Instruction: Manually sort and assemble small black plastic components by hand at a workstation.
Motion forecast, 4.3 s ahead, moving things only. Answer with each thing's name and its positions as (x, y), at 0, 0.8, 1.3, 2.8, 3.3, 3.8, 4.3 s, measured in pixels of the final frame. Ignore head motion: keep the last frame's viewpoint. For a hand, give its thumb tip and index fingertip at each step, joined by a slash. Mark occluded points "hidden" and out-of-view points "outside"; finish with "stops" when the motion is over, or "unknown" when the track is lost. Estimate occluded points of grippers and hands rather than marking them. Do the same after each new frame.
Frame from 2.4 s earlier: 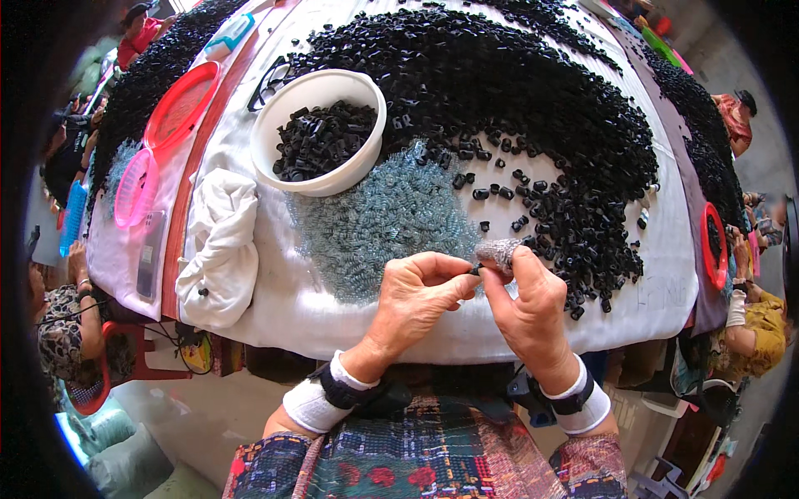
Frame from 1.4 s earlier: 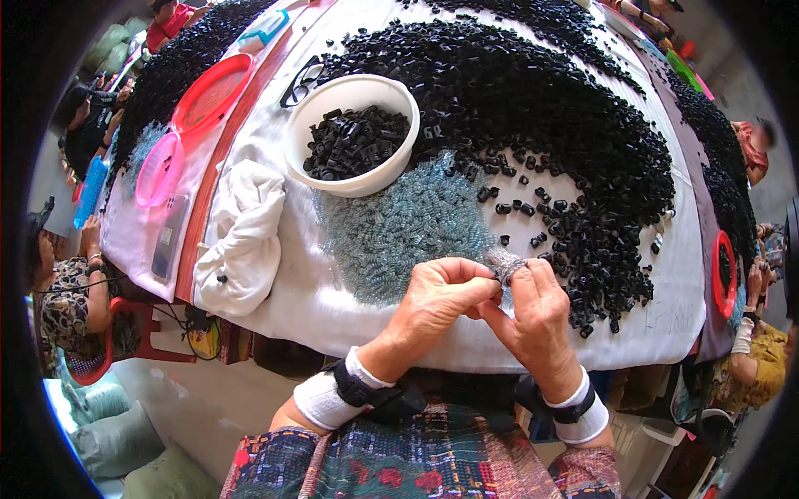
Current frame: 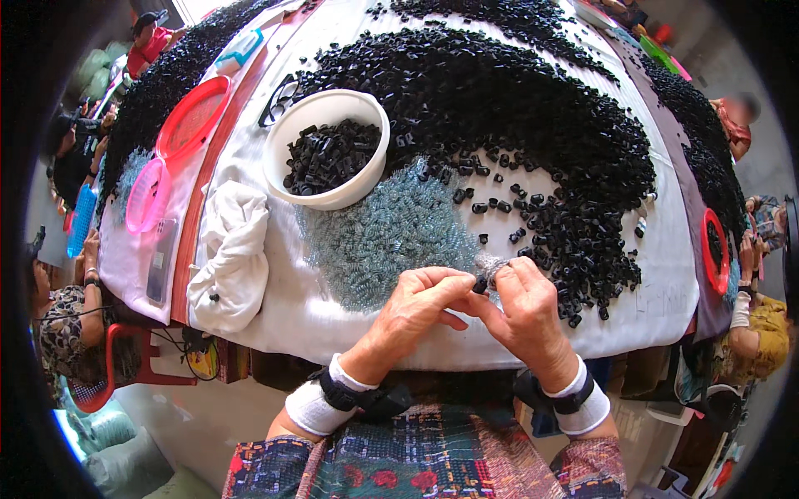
small black plastic component: (481, 284) (347, 161) hidden hidden hidden hidden hidden
small black plastic component: hidden hidden hidden (469, 282) (483, 294) (480, 303) (482, 295)
left hand: (468, 279)/(478, 284) (331, 165)/(359, 163) (356, 188)/(378, 181) (459, 288)/(465, 278) (477, 303)/(480, 288) stops
right hand: (475, 294)/(495, 286) (549, 259)/(546, 246) (530, 258)/(534, 243) (538, 285)/(537, 277) (507, 299)/(510, 275) (495, 313)/(499, 298) (492, 299)/(499, 273)

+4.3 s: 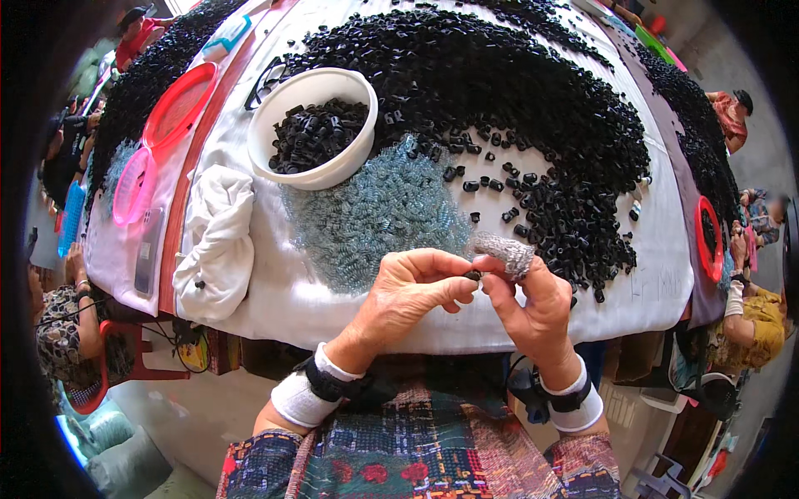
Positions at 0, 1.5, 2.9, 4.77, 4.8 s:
small black plastic component: (473, 274) (453, 260) (466, 262) (464, 273) (465, 273)
left hand: (469, 286)/(473, 270) (445, 268)/(452, 257) (468, 272)/(463, 260) (453, 263)/(462, 268) (453, 264)/(462, 268)
right hand: (484, 279)/(490, 251) (481, 217)/(483, 205) (481, 263)/(487, 241) (458, 280)/(480, 274) (459, 280)/(480, 274)

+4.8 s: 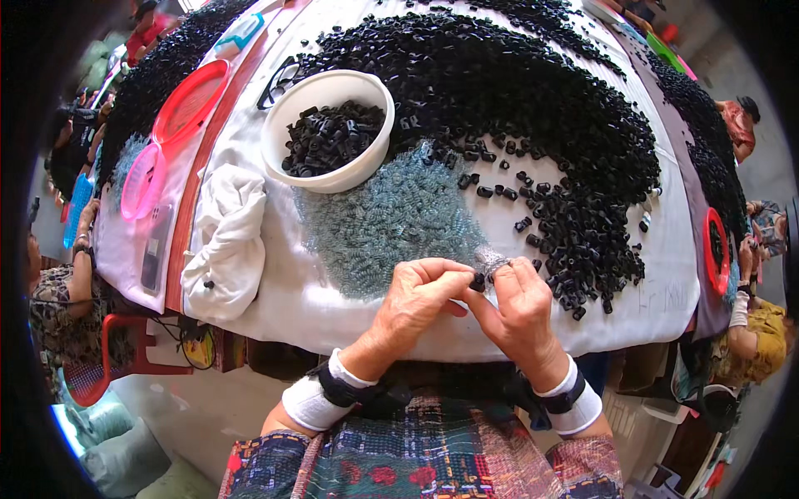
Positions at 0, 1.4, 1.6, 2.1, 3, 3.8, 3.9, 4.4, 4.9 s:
small black plastic component: (477, 282) (486, 276) (486, 272) (481, 272) (477, 265) (445, 247) (448, 249) (475, 264) (481, 268)
small black plastic insert: hidden hidden hidden hidden hidden (474, 254) (485, 251) (504, 259) (503, 261)
left hand: (466, 272)/(475, 277) (482, 280)/(485, 280) (483, 284)/(486, 283) (480, 283)/(479, 275) (476, 275)/(475, 272) (439, 253)/(444, 245) (439, 254)/(446, 247) (470, 274)/(472, 263) (479, 278)/(479, 267)
right hand: (471, 289)/(492, 283) (480, 289)/(497, 280) (493, 284)/(492, 269) (492, 273)/(491, 255) (483, 282)/(487, 241) (483, 265)/(478, 244) (492, 261)/(489, 240) (511, 264)/(509, 235) (503, 268)/(500, 249)

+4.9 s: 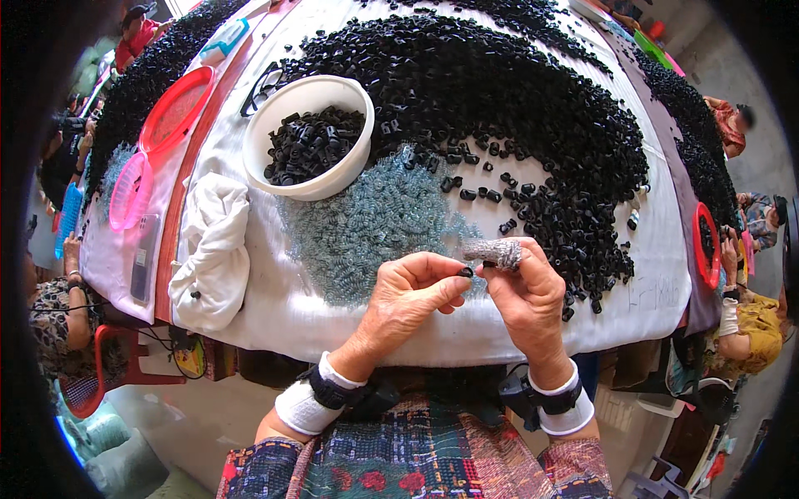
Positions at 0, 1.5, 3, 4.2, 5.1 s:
right hand: (488, 272)/(485, 253) (479, 278)/(484, 261) (461, 286)/(472, 252) (452, 290)/(473, 274) (457, 286)/(479, 277)

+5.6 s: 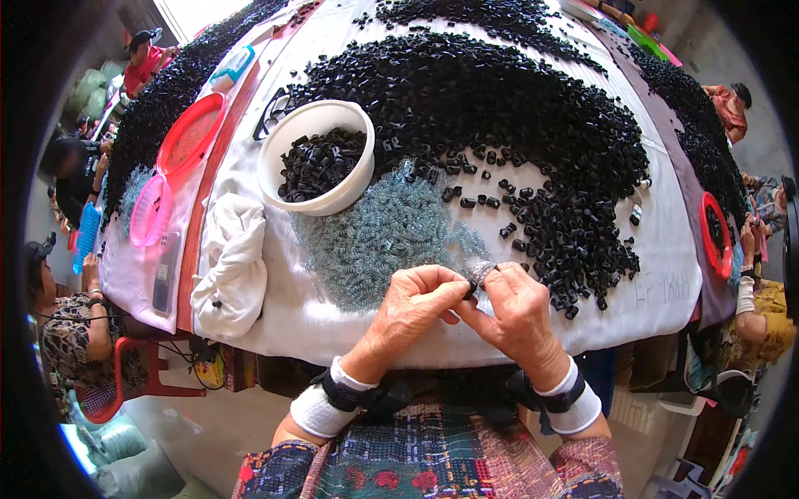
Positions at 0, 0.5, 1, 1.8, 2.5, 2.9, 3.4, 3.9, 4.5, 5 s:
small black plastic component: hidden hidden hidden (445, 243) (438, 249) (457, 260) (460, 265) (454, 262) (447, 259) (445, 260)
left hand: (463, 283)/(470, 289) (464, 287)/(472, 299) (315, 147)/(348, 154) (434, 236)/(433, 232) (427, 249)/(432, 244) (452, 270)/(454, 258) (458, 274)/(460, 261) unknown
right hand: (464, 299)/(487, 288) (486, 293)/(499, 277) (522, 249)/(520, 232) (500, 239)/(502, 224) (509, 268)/(501, 245) (482, 259)/(489, 222) (477, 267)/(482, 236) (499, 264)/(499, 236) (518, 240)/(513, 218) (522, 241)/(514, 225)

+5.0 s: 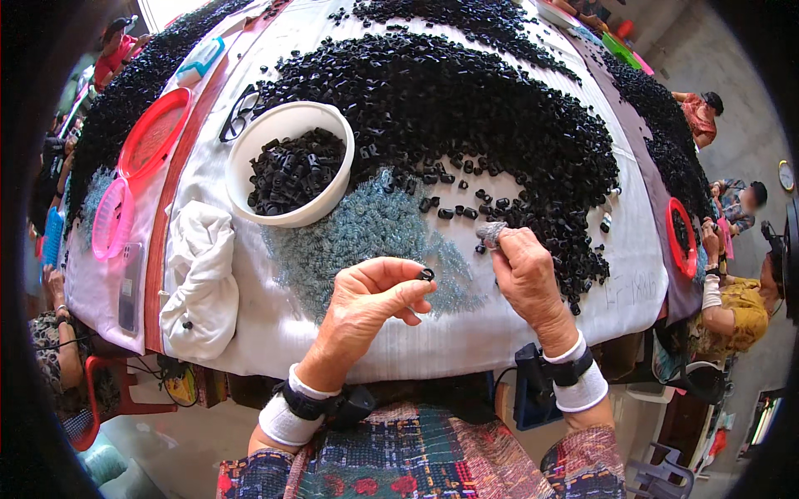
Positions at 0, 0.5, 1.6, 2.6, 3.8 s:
small black plastic component: (427, 274) (428, 280) (457, 289) (455, 287) (449, 296)
left hand: (418, 283)/(421, 270) (425, 288)/(425, 279) (453, 298)/(454, 289) (454, 295)/(451, 289) (438, 291)/(441, 291)
right hand: (499, 251)/(492, 235) (495, 263)/(484, 244) (475, 284)/(478, 263) (467, 286)/(470, 267) (429, 315)/(449, 285)

